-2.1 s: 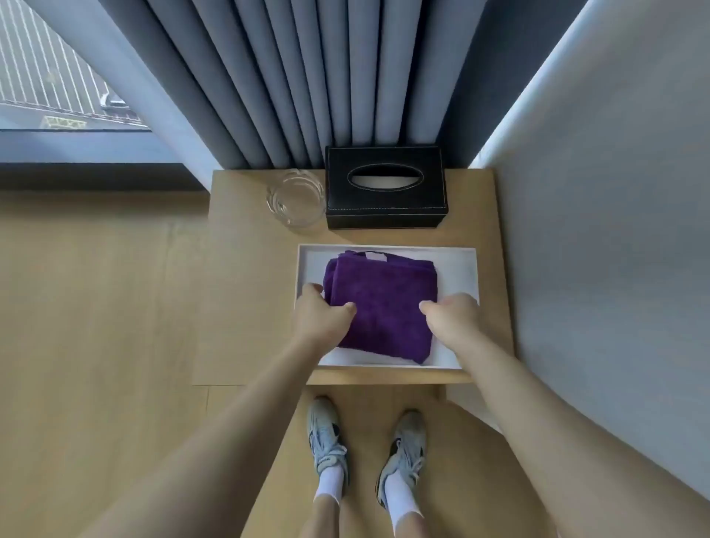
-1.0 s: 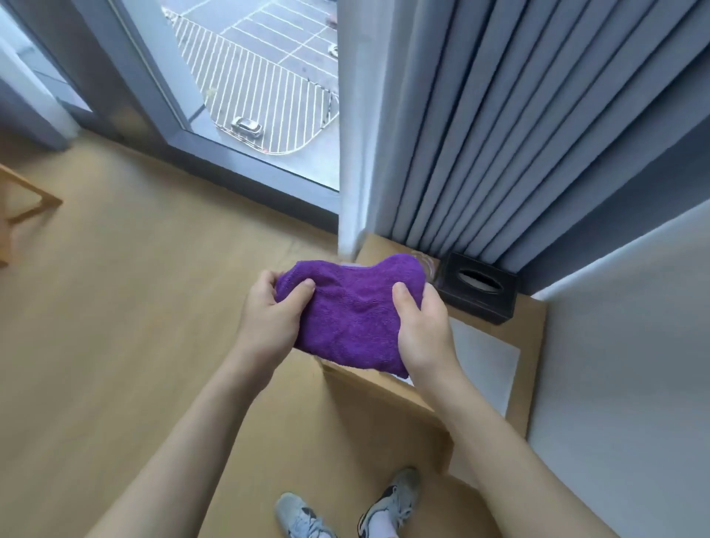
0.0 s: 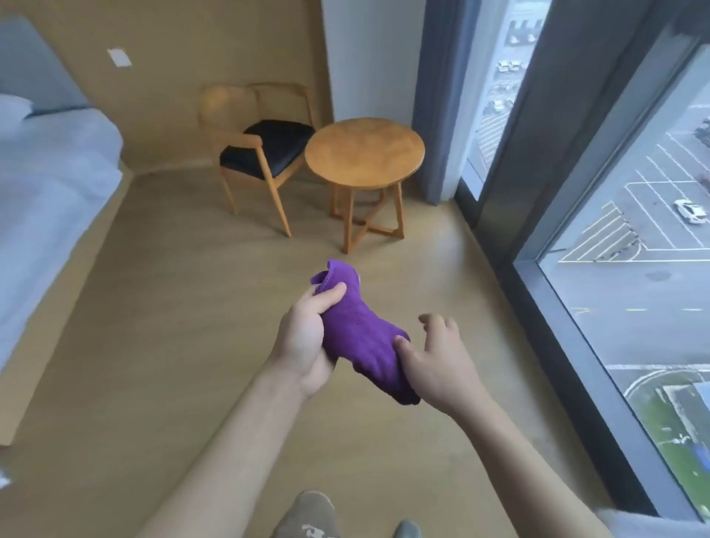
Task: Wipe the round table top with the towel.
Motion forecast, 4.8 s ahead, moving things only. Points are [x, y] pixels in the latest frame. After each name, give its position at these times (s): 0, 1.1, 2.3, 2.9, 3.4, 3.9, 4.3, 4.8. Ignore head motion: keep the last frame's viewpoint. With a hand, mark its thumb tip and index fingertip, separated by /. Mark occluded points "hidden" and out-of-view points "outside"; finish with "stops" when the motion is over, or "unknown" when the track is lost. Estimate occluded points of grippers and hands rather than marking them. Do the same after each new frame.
purple towel: [362, 335] [271, 114] [337, 102] [353, 144] [342, 152] [362, 149] [343, 153] [339, 144]
left hand: [342, 289]/[352, 282] [263, 88]/[274, 108] [319, 99]/[312, 93] [330, 151]/[327, 150] [320, 159]/[317, 152] [334, 172]/[316, 146] [333, 174]/[321, 158] [333, 175]/[318, 148]
right hand: [402, 333]/[414, 323] [279, 91]/[274, 97] [344, 95]/[348, 98] [374, 144]/[380, 140] [333, 146]/[337, 138] [351, 147]/[348, 137] [328, 153]/[321, 148] [323, 141]/[317, 134]

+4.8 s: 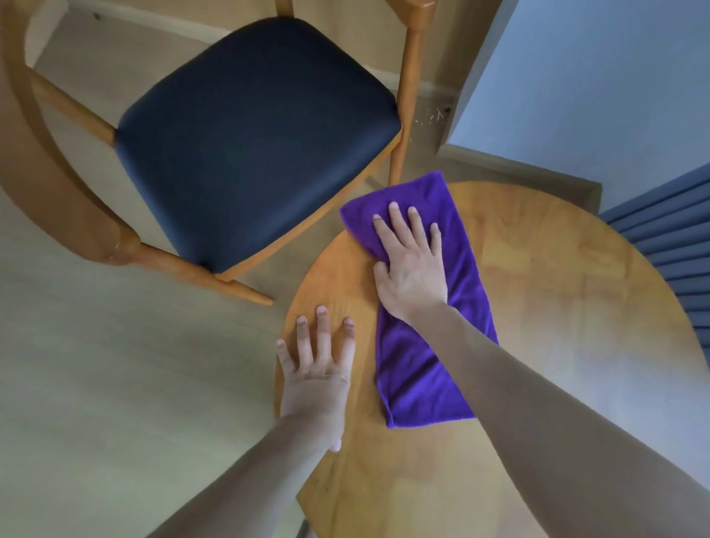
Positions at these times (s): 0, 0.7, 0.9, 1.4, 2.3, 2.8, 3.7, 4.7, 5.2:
purple towel: [427, 302] [426, 303] [448, 320] [452, 304] [539, 323] [506, 331] [591, 328] [558, 342] [562, 310]
left hand: [342, 442]/[341, 315] [385, 391]/[357, 283] [389, 375]/[368, 267] [391, 378]/[386, 268] [390, 376]/[388, 258] [392, 377]/[387, 264] [458, 361]/[468, 241] [459, 363]/[464, 250] [460, 361]/[472, 243]
right hand: [381, 261]/[379, 215] [372, 276]/[367, 216] [410, 302]/[382, 252] [399, 274]/[395, 221] [487, 287]/[496, 240] [443, 315]/[437, 264] [534, 283]/[549, 234] [499, 303]/[502, 256] [518, 260]/[525, 218]

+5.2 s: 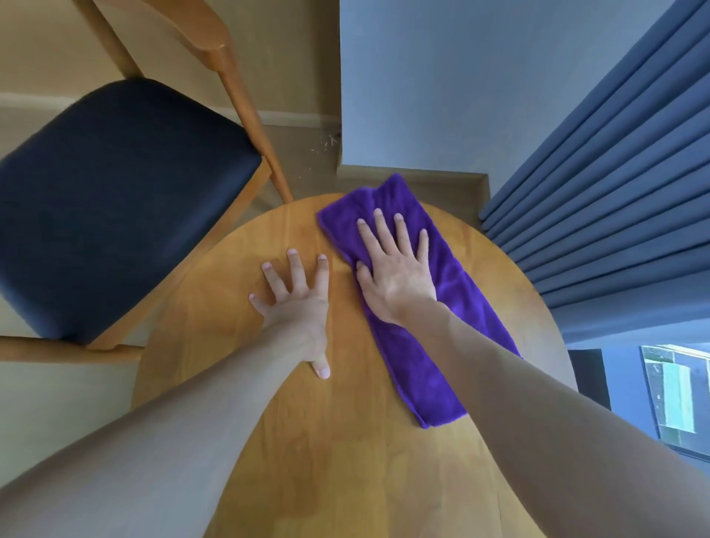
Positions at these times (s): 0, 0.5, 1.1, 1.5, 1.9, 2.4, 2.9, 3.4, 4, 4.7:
purple towel: [416, 300] [457, 320] [475, 346] [512, 404] [474, 367] [506, 359] [524, 382] [522, 412] [530, 454] [525, 438]
left hand: [329, 374]/[319, 255] [325, 376]/[318, 258] [391, 385]/[410, 277] [390, 384]/[407, 278] [391, 385]/[404, 283] [391, 384]/[409, 274] [391, 385]/[408, 273] [392, 385]/[409, 272] [418, 456]/[460, 332] [417, 458]/[459, 333]
right hand: [362, 261]/[366, 221] [410, 263]/[432, 231] [445, 287]/[478, 258] [468, 354]/[486, 307] [433, 322]/[443, 277] [452, 308]/[479, 266] [483, 332]/[506, 287] [484, 361]/[507, 313] [496, 413]/[523, 361] [496, 382]/[532, 344]

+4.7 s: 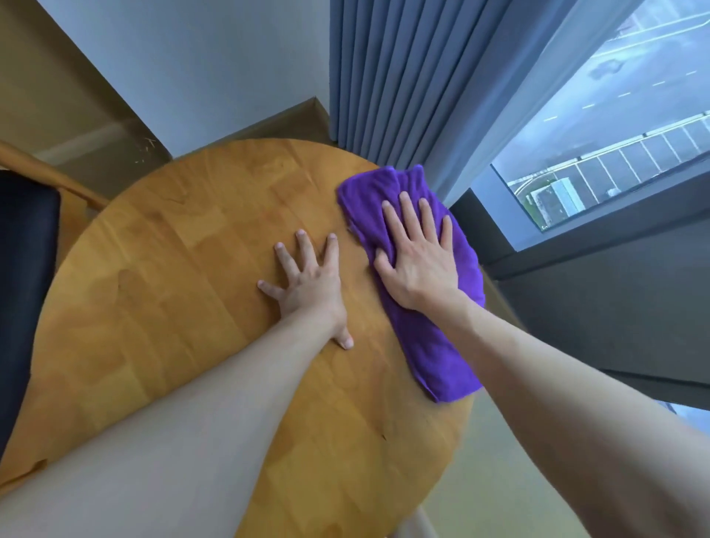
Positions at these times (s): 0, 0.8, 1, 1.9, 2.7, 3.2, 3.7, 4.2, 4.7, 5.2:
purple towel: [422, 277] [398, 287] [409, 356] [429, 305] [420, 296] [437, 303] [413, 396] [413, 396] [427, 391] [427, 389]
left hand: [353, 347]/[329, 232] [350, 348]/[331, 237] [348, 348]/[330, 239] [353, 348]/[332, 235] [351, 347]/[332, 237] [353, 344]/[333, 238] [343, 361]/[348, 321] [340, 362]/[345, 316] [341, 363]/[347, 311] [318, 369]/[317, 315]
right hand: [379, 251]/[389, 205] [359, 253]/[376, 210] [365, 337]/[367, 285] [390, 281]/[399, 231] [383, 259]/[403, 219] [409, 273]/[419, 229] [376, 382]/[386, 329] [374, 371]/[396, 320] [399, 368]/[423, 318] [401, 369]/[421, 319]

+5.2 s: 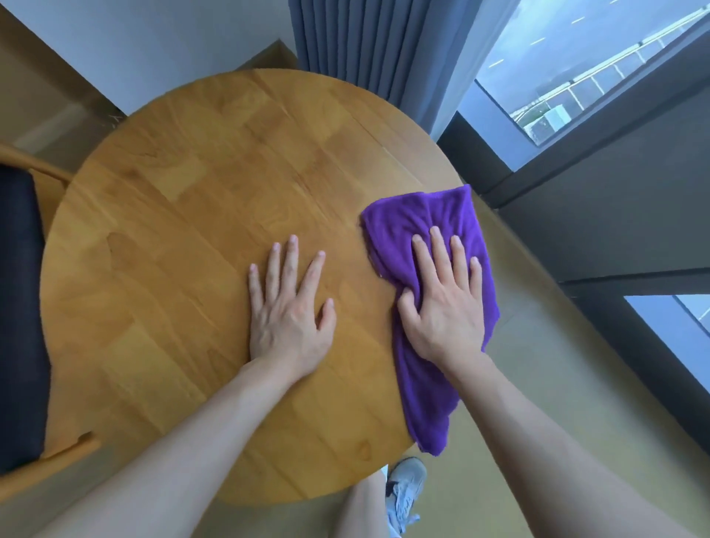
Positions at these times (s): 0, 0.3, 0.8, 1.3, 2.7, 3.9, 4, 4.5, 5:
purple towel: [436, 305] [400, 357] [398, 355] [421, 338] [392, 368] [389, 378] [393, 364] [387, 374] [391, 375]
right hand: [408, 289]/[421, 239] [370, 327]/[387, 276] [372, 318]/[407, 276] [401, 303]/[431, 258] [368, 332]/[409, 290] [362, 351]/[397, 302] [367, 374]/[375, 314] [359, 363]/[379, 307] [366, 345]/[397, 296]

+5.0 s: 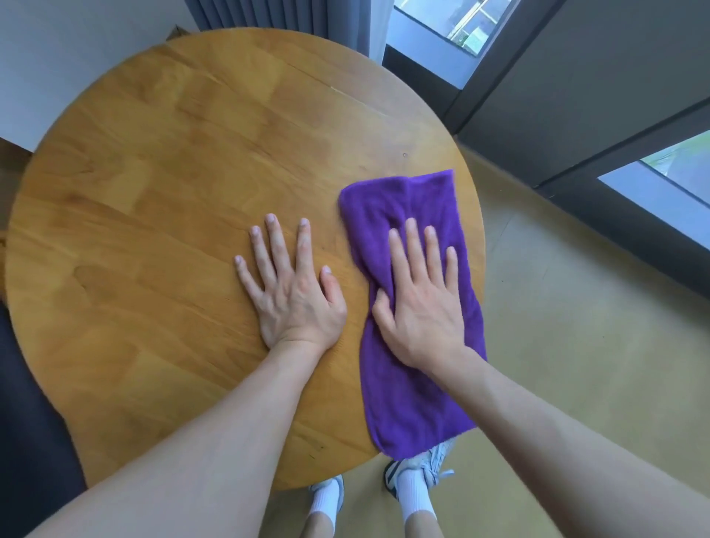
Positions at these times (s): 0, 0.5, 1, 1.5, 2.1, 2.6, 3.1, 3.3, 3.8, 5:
purple towel: [416, 311] [428, 280] [421, 289] [421, 280] [401, 318] [371, 356] [369, 351] [369, 347] [393, 329] [384, 333]
left hand: [323, 273]/[295, 222] [322, 273]/[295, 222] [321, 272]/[296, 221] [302, 304]/[291, 251] [287, 308]/[284, 253] [278, 311]/[275, 263] [267, 316]/[256, 273] [234, 353]/[220, 303] stops
right hand: [382, 292]/[396, 233] [390, 267]/[408, 211] [390, 266]/[399, 213] [394, 254]/[405, 203] [377, 332]/[366, 274] [340, 362]/[332, 307] [334, 327]/[367, 271] [334, 320]/[357, 264] [369, 339]/[363, 278] [360, 321]/[367, 264]

